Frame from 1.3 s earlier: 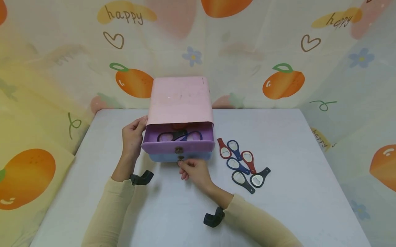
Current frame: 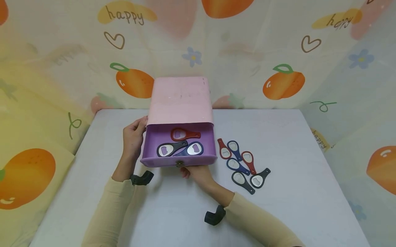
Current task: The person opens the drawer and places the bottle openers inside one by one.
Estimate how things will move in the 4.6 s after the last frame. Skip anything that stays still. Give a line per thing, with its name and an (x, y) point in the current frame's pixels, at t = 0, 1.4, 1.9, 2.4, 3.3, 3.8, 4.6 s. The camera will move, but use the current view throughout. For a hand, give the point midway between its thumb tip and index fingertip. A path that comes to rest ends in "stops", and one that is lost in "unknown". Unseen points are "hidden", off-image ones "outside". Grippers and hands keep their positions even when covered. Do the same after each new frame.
purple top drawer: (179, 147) (180, 131) stops
right hand: (178, 161) (172, 143) (165, 166) (178, 161) (179, 158) (175, 159) (177, 178)

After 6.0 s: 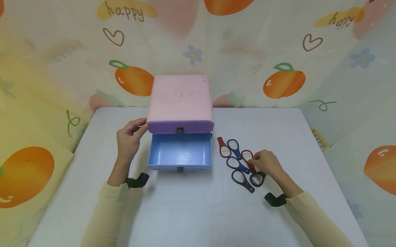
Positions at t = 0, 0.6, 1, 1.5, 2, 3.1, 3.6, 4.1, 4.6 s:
red bottle opener: (248, 158) (248, 158) (248, 159) (252, 158) (246, 143) (182, 145) (168, 153) stops
right hand: (246, 162) (247, 167) (248, 169) (253, 166) (249, 152) (192, 150) (178, 156) (171, 156) (173, 154)

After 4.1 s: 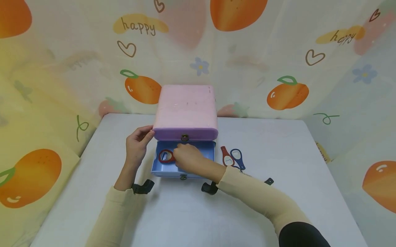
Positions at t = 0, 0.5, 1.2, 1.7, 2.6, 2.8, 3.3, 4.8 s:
blue bottle opener: (237, 158) (237, 158) (237, 158) (237, 158) (237, 156) (237, 157) (243, 157) (226, 148)
right hand: (175, 161) (177, 160) (201, 146) (233, 151) (238, 164) (237, 164) (245, 166) (232, 155)

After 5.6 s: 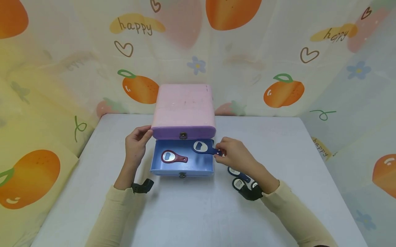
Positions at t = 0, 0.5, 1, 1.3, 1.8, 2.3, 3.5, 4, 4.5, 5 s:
blue bottle opener: (205, 148) (187, 152) stops
black bottle opener: (260, 181) (260, 181) (260, 181) (260, 181) (260, 181) (260, 181) (259, 173) (233, 152) (210, 147) (196, 155)
right hand: (212, 154) (196, 155) (191, 156) (193, 156) (213, 151) (252, 166) (265, 180) (240, 158) (216, 152) (206, 158)

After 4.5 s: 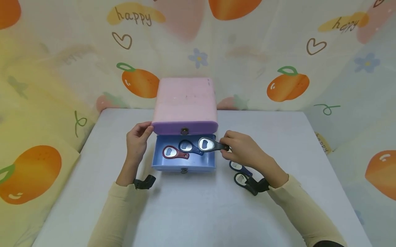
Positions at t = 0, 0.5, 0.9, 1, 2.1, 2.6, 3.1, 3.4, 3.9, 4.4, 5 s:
light blue drawer: (184, 154) (184, 154) (184, 154) (184, 154) (184, 154) (184, 154) (184, 154) (184, 153) (185, 152) (186, 151) (186, 140)
black bottle opener: (212, 145) (198, 153) (193, 160) (192, 161) (194, 161) (194, 161) (194, 161) (194, 161) (194, 161) (194, 161) hidden
right hand: (217, 148) (207, 154) (201, 158) (200, 159) (202, 171) (185, 184) (179, 177) (178, 174) (179, 172) (180, 166) (180, 143)

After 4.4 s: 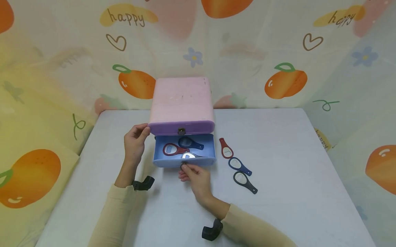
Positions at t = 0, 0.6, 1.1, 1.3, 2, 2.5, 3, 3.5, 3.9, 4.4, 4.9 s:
light blue drawer: (184, 151) (184, 140) stops
purple bottom drawer: hidden (182, 149) (182, 149) (182, 149) (182, 149) (182, 149) (182, 149) (182, 149) (185, 149) (185, 151) (183, 157)
right hand: (178, 166) (178, 143) (182, 147) (187, 152) (236, 161) (240, 169) (214, 157) (186, 155) (182, 155) (181, 159) (181, 175)

